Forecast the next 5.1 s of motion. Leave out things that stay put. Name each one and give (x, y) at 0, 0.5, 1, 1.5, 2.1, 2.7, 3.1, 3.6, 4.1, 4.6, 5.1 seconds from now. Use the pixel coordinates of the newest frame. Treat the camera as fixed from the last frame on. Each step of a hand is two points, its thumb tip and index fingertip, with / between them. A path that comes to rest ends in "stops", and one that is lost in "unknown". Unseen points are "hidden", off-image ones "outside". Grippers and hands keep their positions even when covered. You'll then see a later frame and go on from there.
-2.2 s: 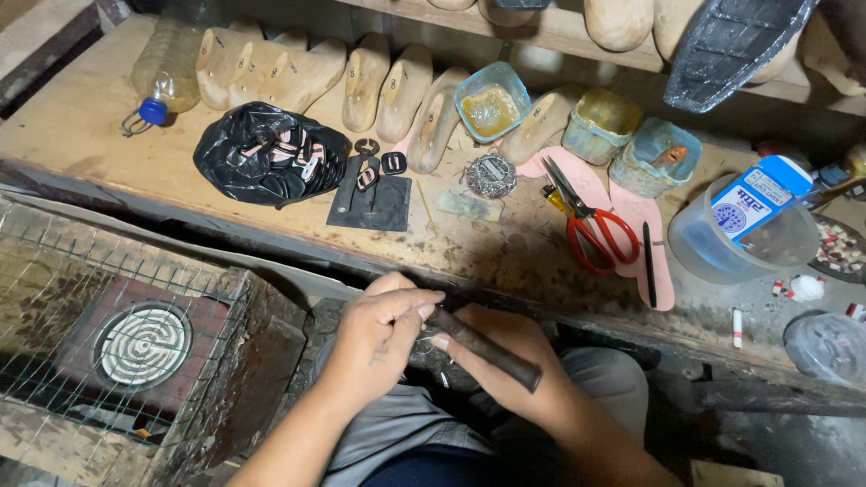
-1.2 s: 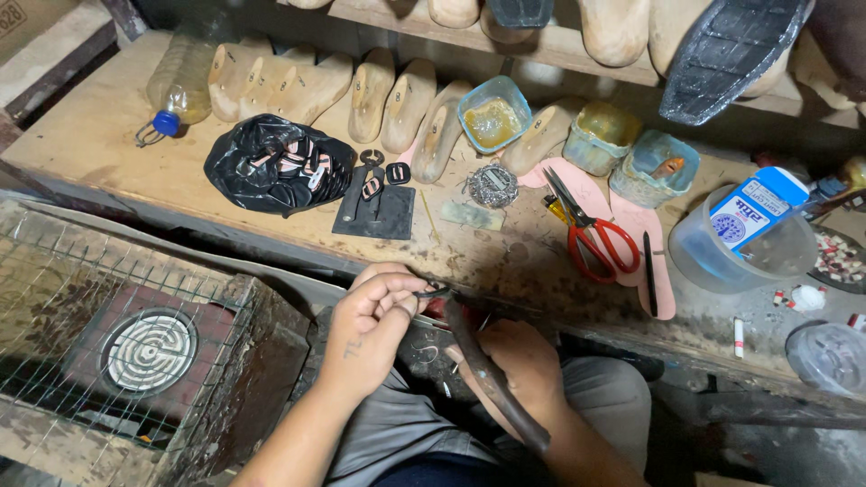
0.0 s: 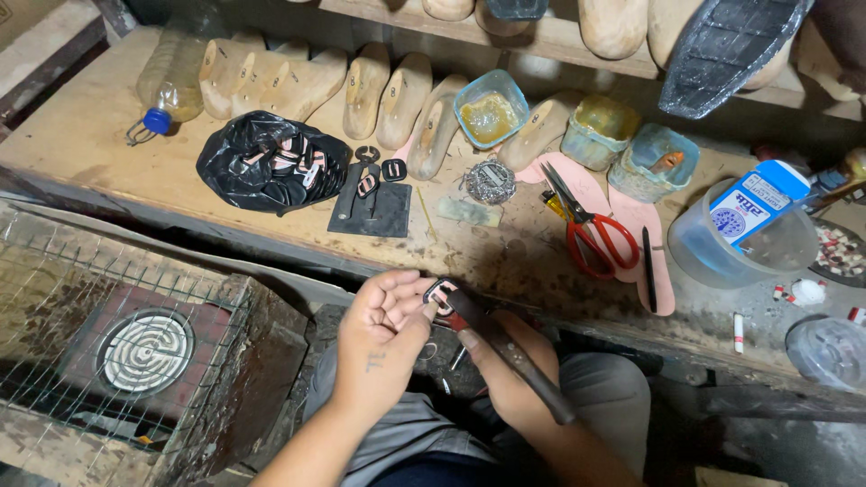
cobbler's hammer: (511, 353) (491, 374) (491, 373) (500, 324) (502, 275) (479, 260) (528, 313) (477, 344) (504, 309) (478, 343) (466, 352)
black buckle with pink backing: (440, 296) (445, 302) (449, 305) (444, 290) (439, 261) (438, 262) (428, 259) (433, 269) (441, 290) (433, 280) (435, 278)
left hand: (426, 311)/(416, 275) (420, 310)/(430, 295) (428, 319)/(436, 302) (425, 293)/(436, 281) (442, 282)/(434, 263) (436, 280)/(433, 261) (412, 264)/(418, 252) (422, 276)/(422, 269) (426, 298)/(432, 291) (416, 286)/(422, 274) (415, 289)/(422, 279)
right hand: (467, 338)/(473, 338) (451, 350)/(460, 346) (450, 348)/(453, 336) (460, 314)/(460, 323) (489, 283)/(492, 264) (472, 267)/(473, 254) (493, 310)/(500, 273) (450, 334)/(457, 309) (473, 323)/(471, 303) (460, 338)/(458, 313) (449, 344)/(449, 321)

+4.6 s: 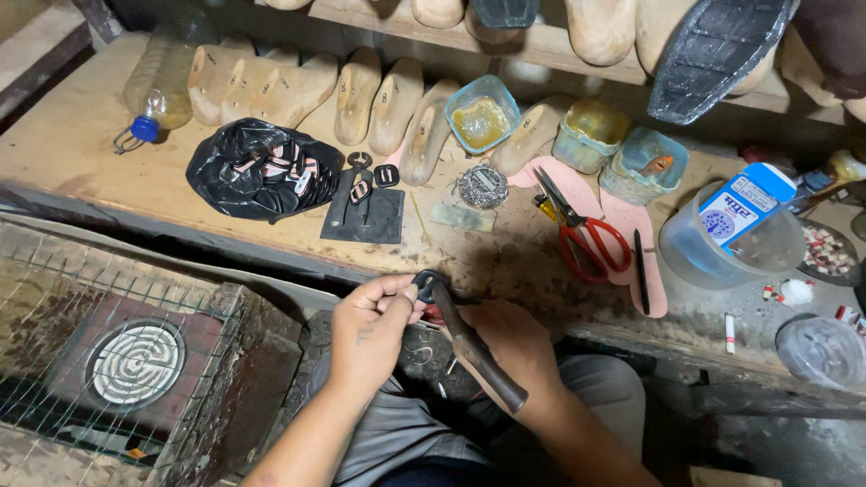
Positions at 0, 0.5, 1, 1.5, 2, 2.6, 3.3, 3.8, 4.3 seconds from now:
cobbler's hammer: (474, 349) (462, 358) (495, 338) (510, 344) (493, 354) (500, 325) (514, 352) (475, 366) (482, 356)
black buckle with pink backing: (428, 285) (430, 284) (432, 315) (422, 282) (427, 299) (439, 314) (415, 292) (426, 299) (418, 294)
left hand: (411, 292)/(416, 280) (410, 295)/(417, 285) (420, 320)/(428, 319) (403, 297)/(411, 289) (415, 312)/(414, 291) (430, 323)/(436, 299) (403, 300)/(405, 283) (412, 310)/(421, 300) (404, 299)/(411, 288)
right hand: (456, 344)/(453, 319) (444, 350)/(444, 327) (457, 348)/(459, 343) (472, 332)/(473, 314) (458, 343)/(461, 333) (459, 320)/(463, 299) (470, 337)/(474, 318) (441, 350)/(444, 345) (444, 352)/(456, 345)

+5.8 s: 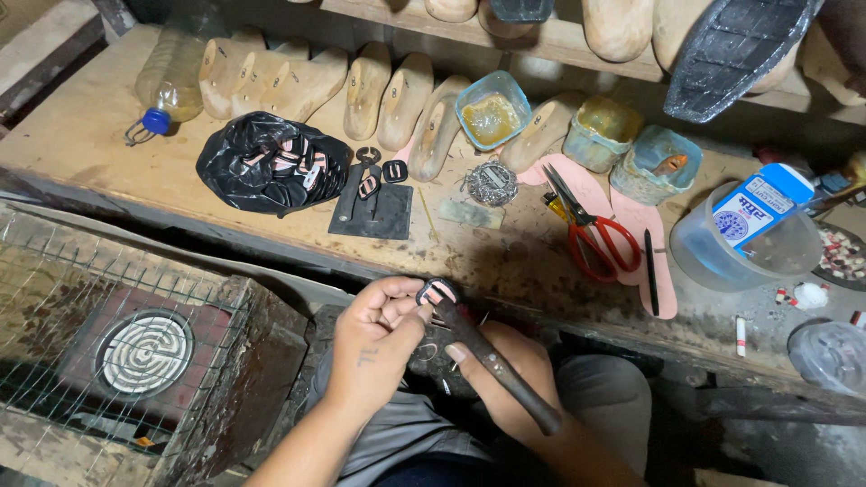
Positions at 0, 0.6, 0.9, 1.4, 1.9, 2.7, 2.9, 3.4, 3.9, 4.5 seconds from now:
cobbler's hammer: (498, 367) (488, 375) (474, 370) (466, 368) (489, 370) (497, 350) (511, 324) (505, 272) (486, 264) (474, 262)
black buckle with pink backing: (436, 295) (434, 291) (440, 293) (442, 301) (443, 294) (443, 308) (443, 285) (444, 273) (443, 273) (439, 265)
left hand: (425, 310)/(424, 289) (417, 303)/(426, 287) (422, 303)/(433, 294) (426, 303)/(434, 302) (427, 312)/(423, 291) (426, 315)/(430, 298) (422, 280)/(431, 269) (447, 293)/(440, 273) (445, 294)/(440, 281) (429, 277)/(426, 272)
right hand: (459, 353)/(464, 350) (453, 355)/(461, 346) (452, 359)/(454, 339) (435, 364)/(447, 350) (451, 358)/(457, 356) (455, 337)/(449, 327) (476, 315)/(487, 304) (503, 285)/(506, 260) (479, 284)/(475, 262) (482, 280)/(478, 250)

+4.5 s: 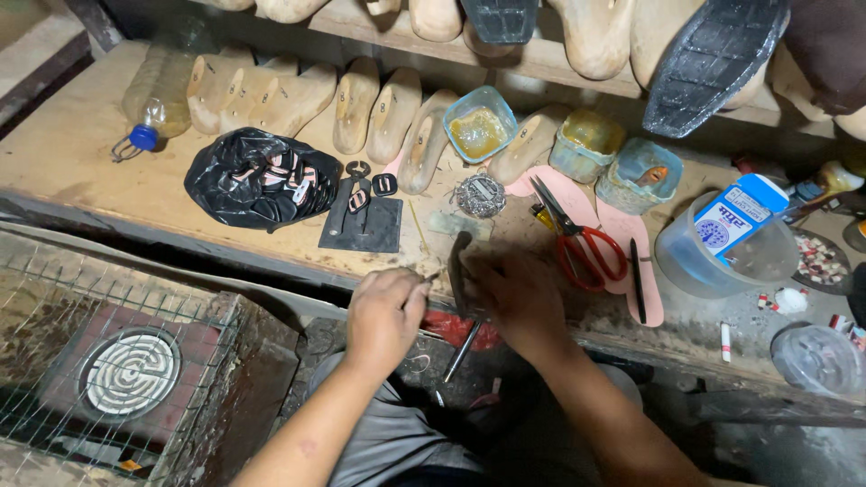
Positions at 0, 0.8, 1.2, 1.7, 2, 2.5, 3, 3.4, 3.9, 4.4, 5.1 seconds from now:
black buckle with pink backing: (430, 277) (399, 280) (395, 291) (392, 276) (374, 224) (384, 180) stops
black buckle with pink backing: (359, 199) (359, 199) (359, 199) (359, 199) (359, 199) (358, 199) (359, 196) (369, 216) (401, 258) (426, 286) (429, 305)
left hand: (420, 289)/(417, 285) (380, 288)/(389, 285) (381, 299)/(385, 292) (383, 283)/(386, 274) (362, 235)/(357, 226) (367, 202)/(349, 178) (343, 194)/(347, 184) (352, 218)/(357, 210) (389, 280)/(400, 264) (419, 310)/(418, 289) (427, 329)/(404, 290)
right hand: (473, 291)/(468, 261) (483, 295)/(466, 267) (481, 297)/(469, 268) (482, 293)/(475, 269) (481, 297)/(481, 268) (485, 298)/(477, 264) (483, 297)/(476, 265) (485, 296)/(477, 264) (481, 296)/(478, 272) (460, 298)/(453, 286) (452, 301)/(454, 300)

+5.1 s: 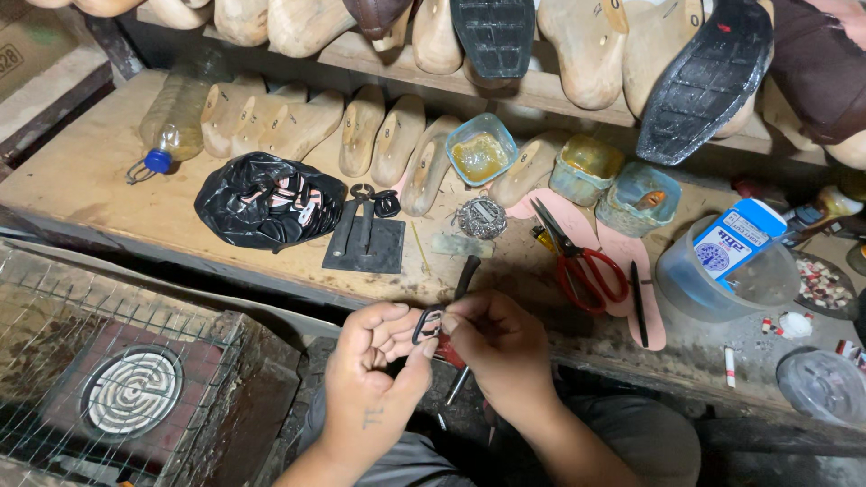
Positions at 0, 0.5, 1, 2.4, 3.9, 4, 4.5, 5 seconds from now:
cobbler's hammer: (463, 284) (463, 284) (463, 284) (463, 284) (463, 369) (484, 351) (466, 371) (468, 397)
black buckle with pink backing: (429, 326) (429, 323) (433, 325) (444, 320) (422, 317) (429, 324) (425, 305) (433, 331)
left hand: (427, 350)/(404, 310) (423, 351)/(416, 315) (428, 353)/(421, 318) (425, 346)/(422, 320) (404, 323)/(413, 319) (406, 334)/(415, 330) (402, 312)/(410, 306) (414, 329)/(418, 322)
right hand: (452, 322)/(454, 321) (453, 320)/(453, 317) (449, 327)/(449, 314) (464, 334)/(464, 307) (429, 364)/(441, 355) (452, 365)/(445, 348) (450, 361)/(453, 346) (444, 383)/(442, 356)

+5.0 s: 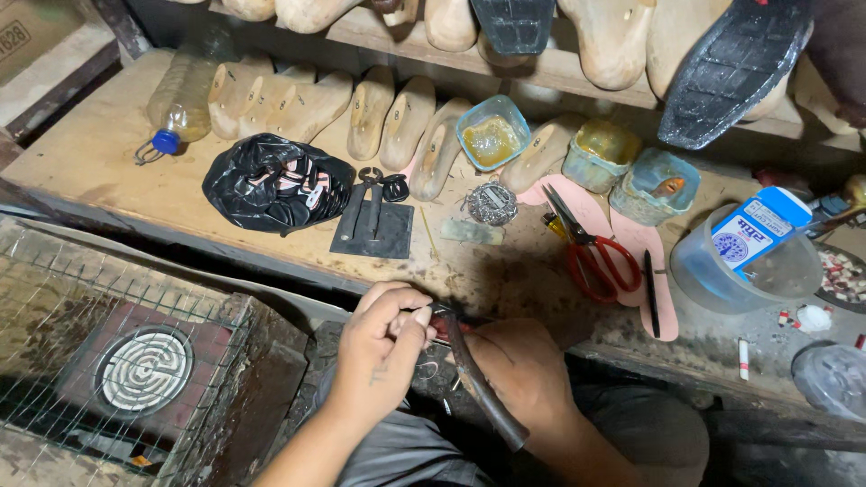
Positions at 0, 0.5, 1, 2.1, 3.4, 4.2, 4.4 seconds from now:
cobbler's hammer: (476, 384) (473, 394) (505, 389) (493, 396) (448, 422) (519, 354) (527, 342)
black buckle with pink backing: (441, 318) (446, 328) (424, 303) (446, 319) (454, 323) (458, 338) (460, 338)
left hand: (422, 315)/(426, 308) (424, 326)/(420, 319) (405, 315)/(399, 290) (426, 326)/(432, 304) (427, 335)/(432, 314) (441, 343)/(443, 335) (442, 333)/(444, 328)
right hand: (452, 370)/(450, 342) (462, 369)/(462, 342) (468, 378)/(470, 357) (457, 380)/(467, 370) (458, 410)/(452, 387) (469, 340)/(474, 316) (477, 326)/(471, 321)

